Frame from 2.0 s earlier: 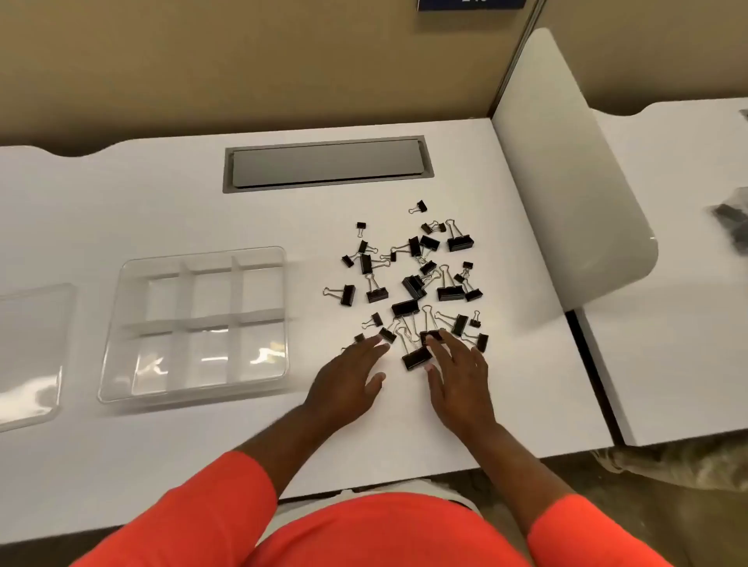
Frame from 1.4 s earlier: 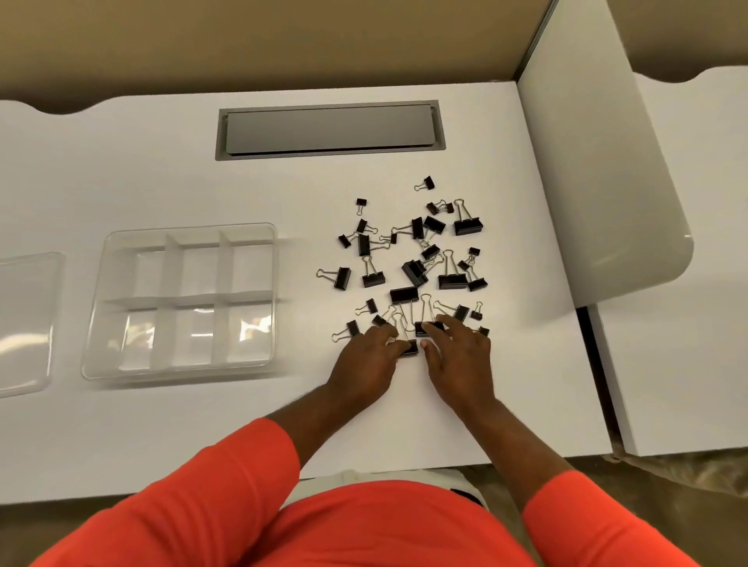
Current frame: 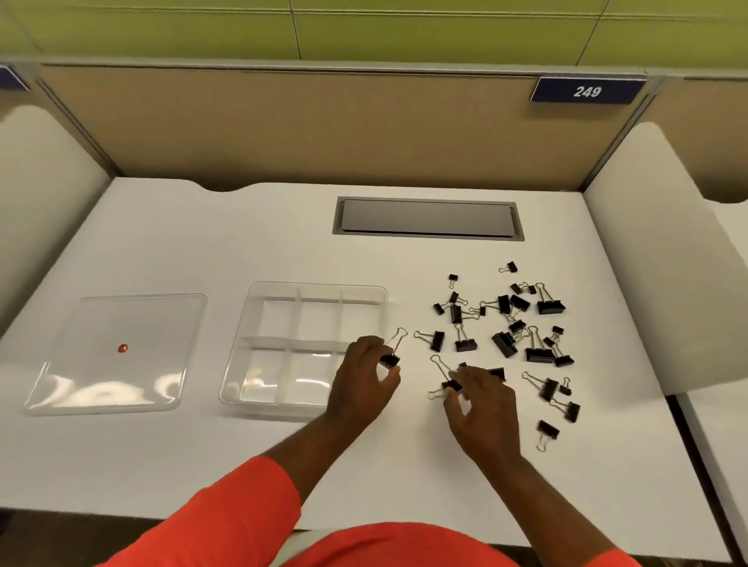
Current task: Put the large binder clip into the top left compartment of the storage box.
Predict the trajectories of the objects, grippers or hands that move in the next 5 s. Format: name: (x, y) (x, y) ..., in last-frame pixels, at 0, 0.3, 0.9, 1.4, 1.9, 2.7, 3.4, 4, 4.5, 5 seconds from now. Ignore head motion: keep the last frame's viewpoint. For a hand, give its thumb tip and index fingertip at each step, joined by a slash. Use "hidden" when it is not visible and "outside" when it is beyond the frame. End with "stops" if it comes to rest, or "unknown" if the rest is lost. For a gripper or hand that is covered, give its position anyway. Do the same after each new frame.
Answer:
large black binder clip: (390, 359) (352, 329) (353, 330) (353, 330) (353, 330) (365, 327) (353, 326) stops
large black binder clip: (453, 382) (412, 356) (377, 329) (372, 321) stops
left hand: (396, 370)/(392, 357) (358, 337)/(352, 325) (349, 337)/(332, 306) (350, 351)/(332, 309) (346, 353)/(333, 321) (362, 309)/(354, 288) (480, 354)/(468, 327) (515, 353)/(494, 328) (508, 352)/(489, 327) (501, 346)/(487, 331)
right hand: (452, 392)/(454, 378) (405, 361)/(408, 347) (366, 329)/(374, 318) (362, 353)/(384, 325) (403, 381)/(427, 353) (455, 370)/(465, 343) (517, 369)/(528, 347) (545, 368)/(550, 350) (532, 362)/(537, 352) (533, 368)/(538, 356)

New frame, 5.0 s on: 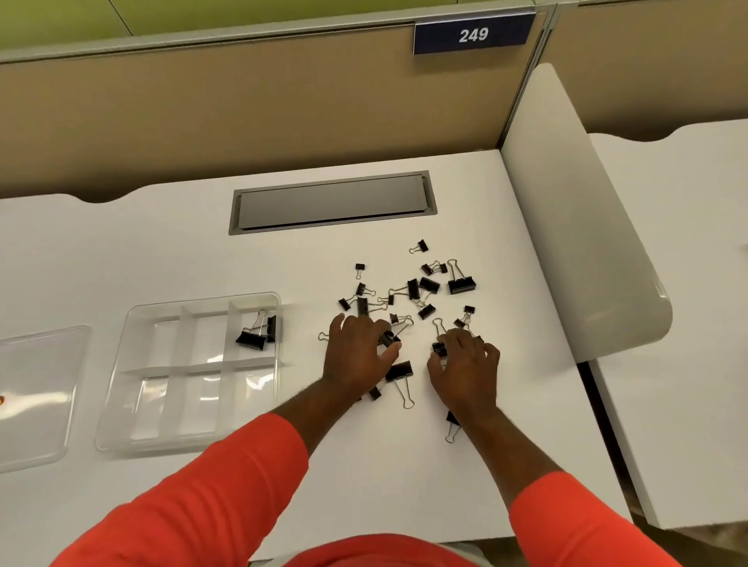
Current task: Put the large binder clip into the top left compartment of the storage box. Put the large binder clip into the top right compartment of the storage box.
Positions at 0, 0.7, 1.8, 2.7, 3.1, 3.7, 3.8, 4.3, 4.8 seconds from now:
large black binder clip: (389, 339) (364, 336) (229, 348) hidden hidden hidden hidden hidden hidden
large black binder clip: (441, 347) (420, 341) (267, 347) hidden hidden hidden hidden hidden hidden
large black binder clip: (399, 371) (399, 371) (399, 371) (399, 371) (399, 371) (399, 371) (399, 371) (406, 371) (415, 373)
left hand: (397, 343)/(384, 327) (366, 346)/(348, 320) (234, 358)/(211, 322) (236, 373)/(216, 323) (299, 391)/(285, 335) (382, 385)/(366, 343) (391, 383)/(379, 346) (380, 384)/(410, 356) (419, 387)/(411, 355)
right hand: (439, 358)/(444, 344) (417, 352)/(422, 336) (260, 358)/(266, 342) (249, 378)/(283, 333) (315, 398)/(352, 355) (420, 384)/(444, 348) (431, 381)/(452, 346) (460, 352)/(473, 320) (460, 312)/(472, 287)

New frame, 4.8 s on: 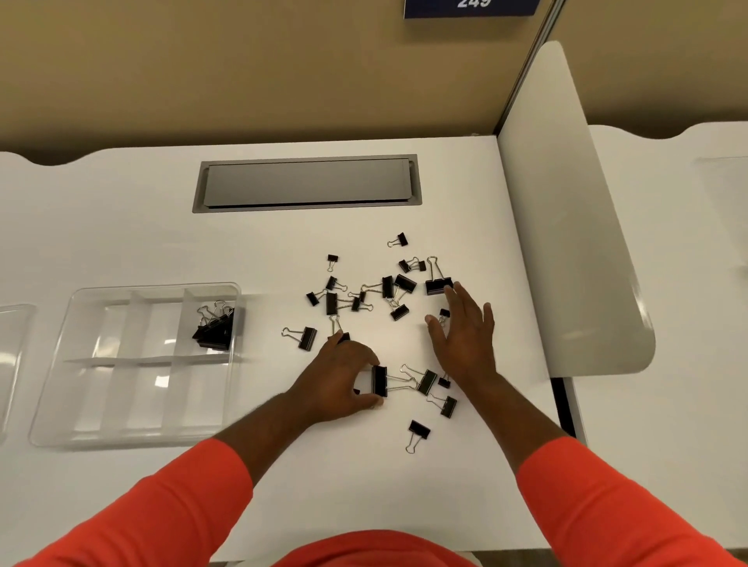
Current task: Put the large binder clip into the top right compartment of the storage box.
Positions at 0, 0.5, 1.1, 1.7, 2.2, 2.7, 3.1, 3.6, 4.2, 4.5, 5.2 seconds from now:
large black binder clip: (380, 380) (371, 368) (356, 355) (243, 382) (163, 338) (165, 336) hidden hidden hidden hidden hidden
large black binder clip: (438, 285) (437, 288) (429, 326) (309, 369) (233, 370) (186, 348) (171, 343) (168, 356) hidden hidden hidden
left hand: (381, 397)/(376, 360) (373, 385)/(370, 346) (360, 373)/(344, 337) (249, 401)/(223, 365) (180, 351)/(160, 319) (155, 362)/(166, 332) (140, 359)/(140, 320) (155, 392)/(154, 342) (247, 435)/(239, 373) (287, 412)/(275, 358) (308, 360)/(311, 320)
right hand: (433, 318)/(449, 290) (429, 297)/(439, 290) (422, 339)/(424, 326) (298, 386)/(302, 367) (227, 387)/(229, 371) (181, 360)/(188, 344) (157, 352)/(179, 334) (170, 406)/(206, 357) (270, 446)/(307, 393) (333, 428)/(363, 384) (418, 399)/(427, 361)

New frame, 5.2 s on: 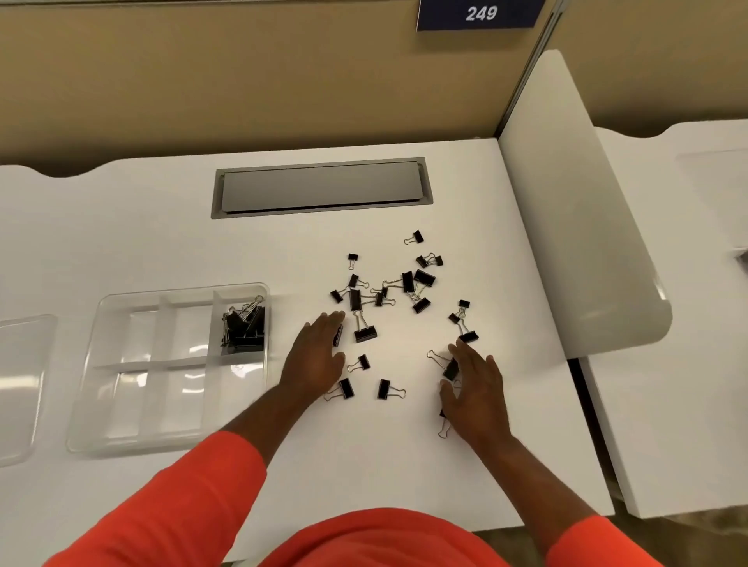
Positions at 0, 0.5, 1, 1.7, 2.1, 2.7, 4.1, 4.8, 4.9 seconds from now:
medium black binder clip: (338, 336) (341, 343) (314, 364) (217, 376) (191, 335) (198, 328) stops
medium black binder clip: (451, 369) (441, 367) (384, 368) (292, 383) (260, 384) (216, 343) (195, 351) stops
left hand: (338, 354)/(339, 315) (350, 354)/(342, 328) (320, 380)/(307, 354) (194, 397)/(187, 366) (158, 356)/(152, 319) (150, 362)/(133, 315) (281, 410)/(253, 341) (354, 371)/(337, 328) (361, 363)/(343, 327)
right hand: (447, 384)/(454, 348) (440, 379)/(438, 361) (383, 384)/(381, 370) (273, 408)/(270, 394) (234, 405)/(231, 393) (182, 358)/(185, 345) (294, 407)/(330, 351) (389, 378)/(410, 339) (391, 368)/(411, 332)

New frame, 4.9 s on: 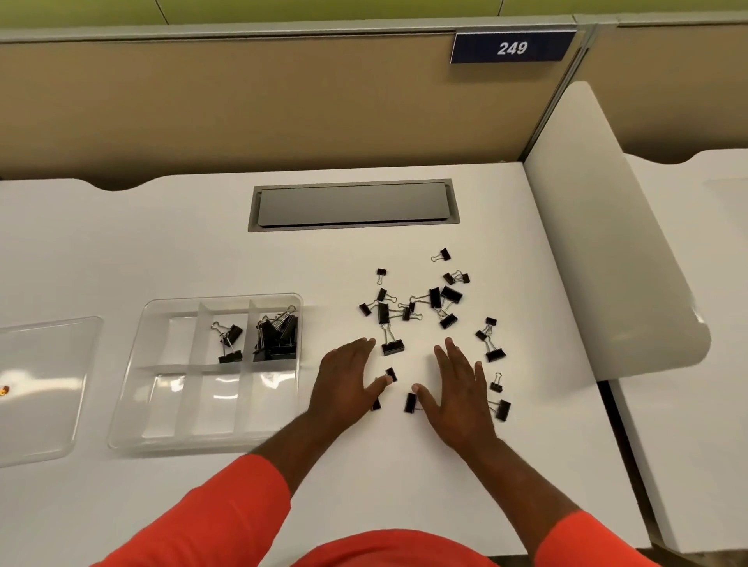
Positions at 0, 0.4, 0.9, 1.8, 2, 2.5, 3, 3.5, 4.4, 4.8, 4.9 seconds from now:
medium black binder clip: (393, 346) (396, 345) (388, 347) (381, 344) (379, 346) (368, 364) (288, 378) (197, 352) (179, 357) hidden hidden
medium black binder clip: (451, 295) (451, 295) (451, 292) (459, 309) (458, 314) (435, 353) (364, 366) (293, 375) (189, 357) hidden hidden
left hand: (390, 375)/(373, 340) (397, 358)/(395, 345) (388, 357)/(387, 342) (387, 354)/(376, 331) (383, 356)/(374, 336) (373, 376)/(368, 358) (290, 389)/(282, 372) (203, 363)/(193, 345) (185, 375)/(163, 336) (199, 388)/(181, 343) (214, 387)/(194, 341)
right hand: (419, 382)/(440, 347) (435, 347)/(452, 318) (450, 316)/(454, 295) (459, 320)/(462, 305) (458, 326)/(460, 311) (433, 366)/(440, 350) (362, 382)/(364, 370) (292, 392)/(292, 378) (189, 374)/(222, 325) (225, 392)/(263, 338) (240, 394)/(278, 339)

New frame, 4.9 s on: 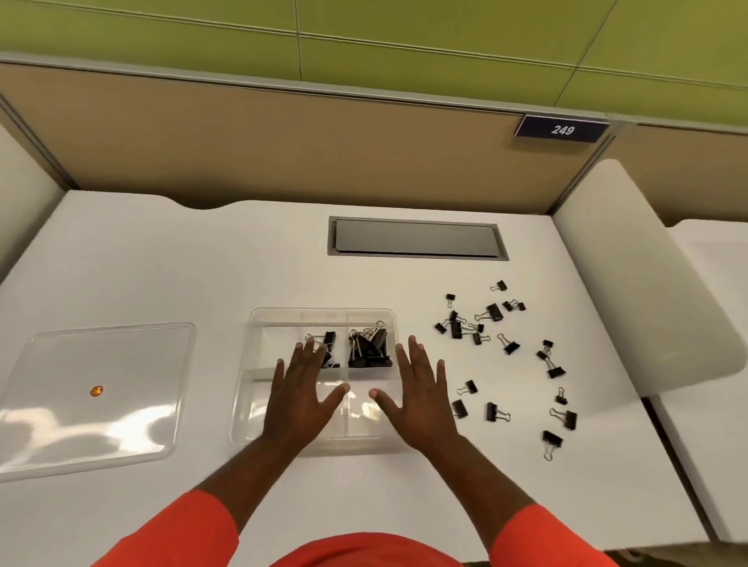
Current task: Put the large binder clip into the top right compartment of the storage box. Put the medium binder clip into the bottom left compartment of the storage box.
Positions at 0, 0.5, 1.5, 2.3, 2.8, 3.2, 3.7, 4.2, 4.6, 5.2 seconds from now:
medium black binder clip: (456, 330) (456, 330) (463, 336) (466, 344) (418, 364) (346, 361) (309, 354) hidden hidden hidden
medium black binder clip: (494, 312) (494, 312) (494, 312) (494, 327) (476, 373) (423, 370) (374, 359) (325, 343) hidden hidden
left hand: (345, 384)/(321, 343) (434, 377)/(415, 339) (463, 345)/(463, 323) (470, 350)/(465, 336) (423, 377)/(418, 357) (351, 374)/(346, 361) (315, 360)/(305, 345) (306, 364)/(290, 335) (323, 376)/(302, 332) (407, 405)/(380, 347)
right hand: (373, 390)/(401, 343) (458, 388)/(480, 347) (507, 333)/(497, 302) (495, 338)/(498, 323) (477, 386)/(479, 369) (422, 385)/(426, 370) (371, 373)/(376, 357) (318, 355)/(336, 327) (332, 378)/(365, 330) (419, 412)/(453, 365)

